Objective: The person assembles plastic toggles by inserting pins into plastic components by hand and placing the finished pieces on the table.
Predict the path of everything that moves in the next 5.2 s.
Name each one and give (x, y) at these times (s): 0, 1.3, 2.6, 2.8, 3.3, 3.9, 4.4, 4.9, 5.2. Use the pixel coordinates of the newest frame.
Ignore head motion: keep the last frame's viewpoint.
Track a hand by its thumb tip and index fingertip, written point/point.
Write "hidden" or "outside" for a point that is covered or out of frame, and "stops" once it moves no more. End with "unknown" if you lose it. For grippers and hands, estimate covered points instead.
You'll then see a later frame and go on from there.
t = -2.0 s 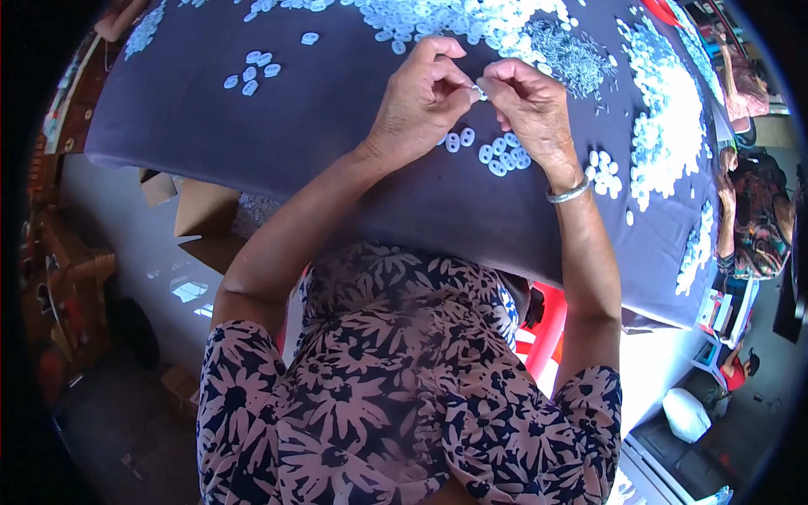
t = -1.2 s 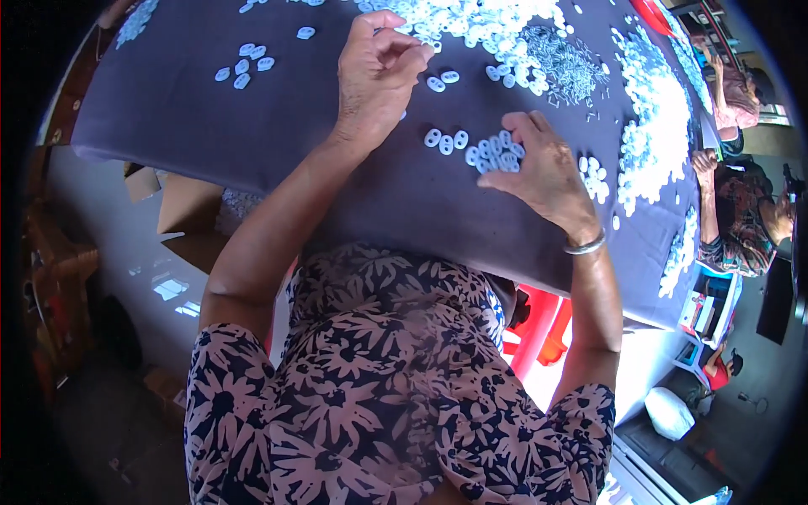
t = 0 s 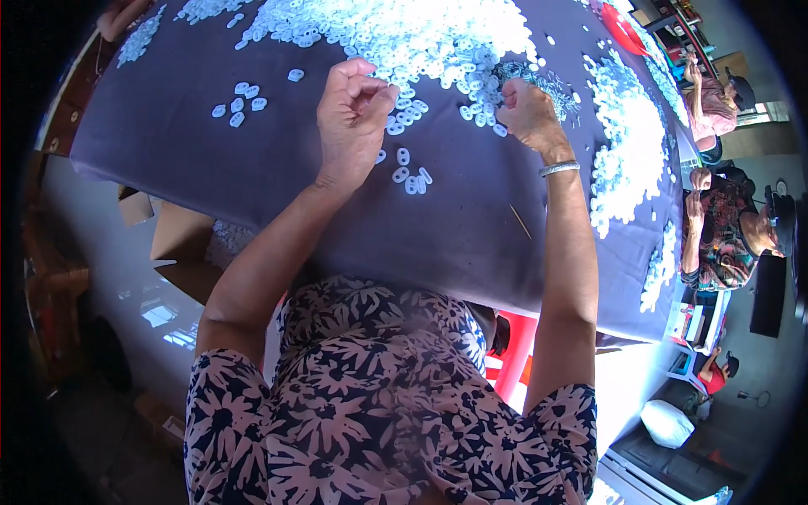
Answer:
handful of white plastic toggle shells: hidden hidden (464, 128) (466, 146) stops
left hand: (396, 91)/(375, 70) (387, 84)/(366, 65) (388, 97)/(376, 75) (382, 101)/(372, 83) (400, 93)/(383, 72) (417, 110)/(404, 88) (415, 114)/(404, 91) (418, 108)/(406, 82) (417, 111)/(402, 88)
right hand: (504, 113)/(504, 98) (460, 65)/(464, 47) (459, 165)/(460, 149) (425, 115)/(437, 107) (483, 171)/(485, 169) (468, 116)/(469, 108) (478, 130)/(480, 124) (467, 205)/(468, 189) (446, 213)/(454, 200)

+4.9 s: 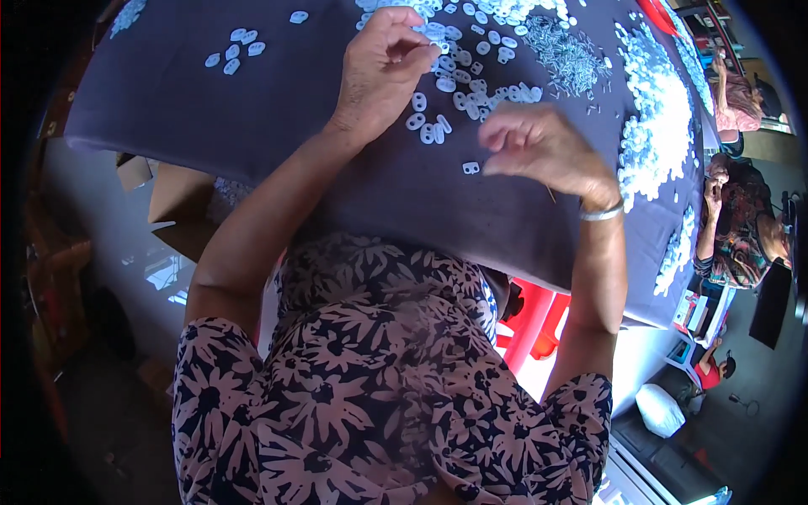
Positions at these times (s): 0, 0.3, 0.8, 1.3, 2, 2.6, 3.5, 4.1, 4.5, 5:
white oval plastic toggle: hidden hidden hidden hidden hidden hidden (507, 80) (512, 77) (491, 57) (474, 59)
left hand: (438, 54)/(424, 25) (436, 57)/(420, 31) (438, 59)/(424, 32) (435, 61)/(421, 34) (436, 58)/(423, 32) (454, 72)/(449, 53) (453, 71)/(447, 39) (457, 71)/(451, 40) (460, 77)/(457, 47) (457, 83)/(455, 54)
right hand: (488, 162)/(491, 146) (464, 170)/(474, 156) (521, 83)/(523, 76) (560, 74)/(562, 73) (550, 79)/(551, 75) (540, 98)/(546, 97) (511, 81)/(512, 67) (513, 79)/(510, 66) (500, 51)/(498, 50) (485, 54)/(476, 45)

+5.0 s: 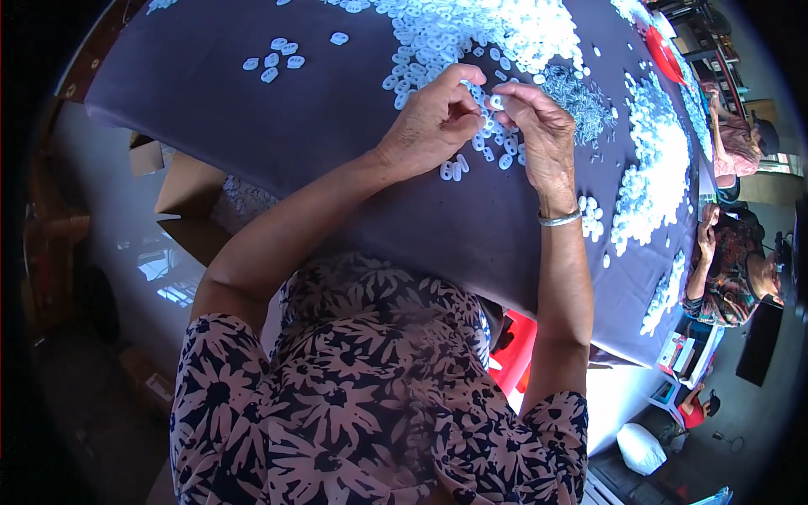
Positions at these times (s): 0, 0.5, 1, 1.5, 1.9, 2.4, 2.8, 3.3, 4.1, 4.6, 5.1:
white oval plastic toggle: (497, 102) (492, 103) (483, 107) (485, 109) (490, 111) (481, 129) (437, 81) (380, 31) hidden hidden hidden
white oval plastic toggle: hidden hidden hidden hidden hidden hidden hidden hidden (535, 134) (539, 128) (500, 146)
left hand: (479, 124)/(480, 96) (478, 121)/(474, 112) (474, 117)/(479, 82) (475, 113)/(475, 81) (480, 112)/(482, 84) (478, 122)/(479, 92) (473, 118)/(489, 97) (370, 27)/(374, 20) (478, 75)/(458, 117) (483, 115)/(471, 118) (497, 150)/(508, 113)
right hand: (507, 99)/(500, 90) (503, 103)/(495, 91) (494, 108)/(487, 98) (479, 129)/(483, 103) (480, 124)/(490, 101) (463, 136)/(483, 119) (463, 136)/(480, 128) (555, 95)/(552, 99) (542, 137)/(544, 126) (541, 128)/(543, 123) (506, 144)/(503, 142)

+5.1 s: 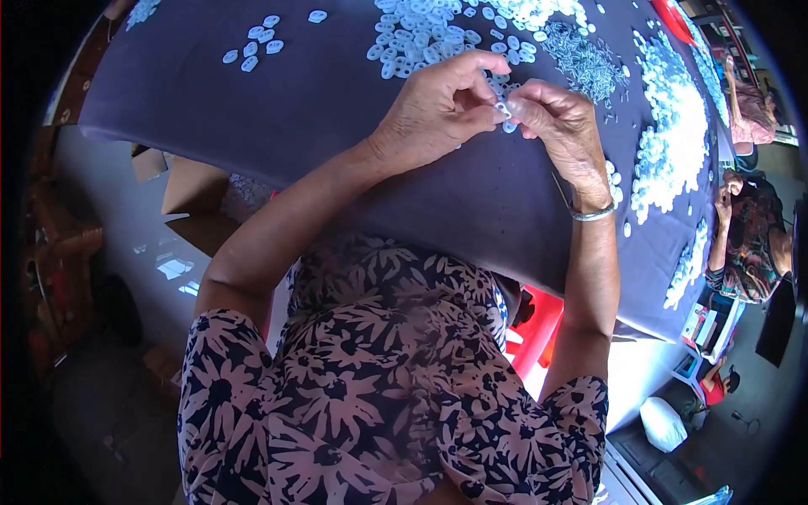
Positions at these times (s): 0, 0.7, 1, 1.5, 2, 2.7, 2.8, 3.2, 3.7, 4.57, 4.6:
white oval plastic toggle: (502, 110) (492, 110) (471, 103) (483, 99) (486, 92) (488, 88) (488, 90) (486, 87) stops
left hand: (499, 114)/(508, 74) (484, 111)/(500, 86) (474, 101)/(477, 66) (482, 99)/(477, 67) (485, 92)/(479, 62) (480, 90)/(477, 61) (480, 91)/(478, 61) (480, 91)/(472, 63) (484, 93)/(470, 71) (477, 86)/(472, 66) (477, 86)/(473, 66)
right hand: (508, 107)/(506, 105) (507, 111)/(500, 108) (507, 95)/(504, 90) (563, 107)/(567, 104) (516, 80)/(514, 79) (499, 71)/(489, 74) (495, 73)/(489, 75) (488, 76)/(486, 82) (494, 68)/(489, 69) (497, 86)/(490, 90) (497, 87)/(490, 90)

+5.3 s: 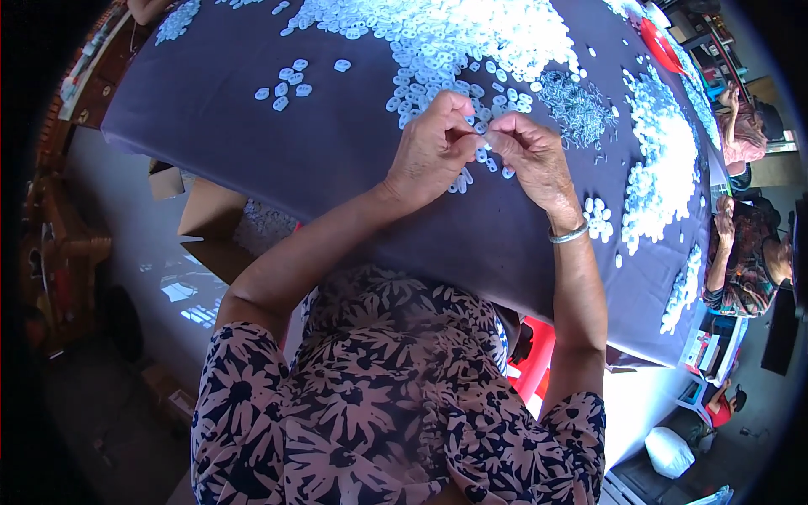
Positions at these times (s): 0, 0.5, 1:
white oval plastic toggle: (482, 140) (481, 141) (461, 122)
left hand: (478, 141)/(470, 138) (476, 140)/(469, 134) (462, 119)/(458, 118)
right hand: (490, 136)/(489, 137) (487, 139)/(487, 142) (549, 135)/(550, 137)

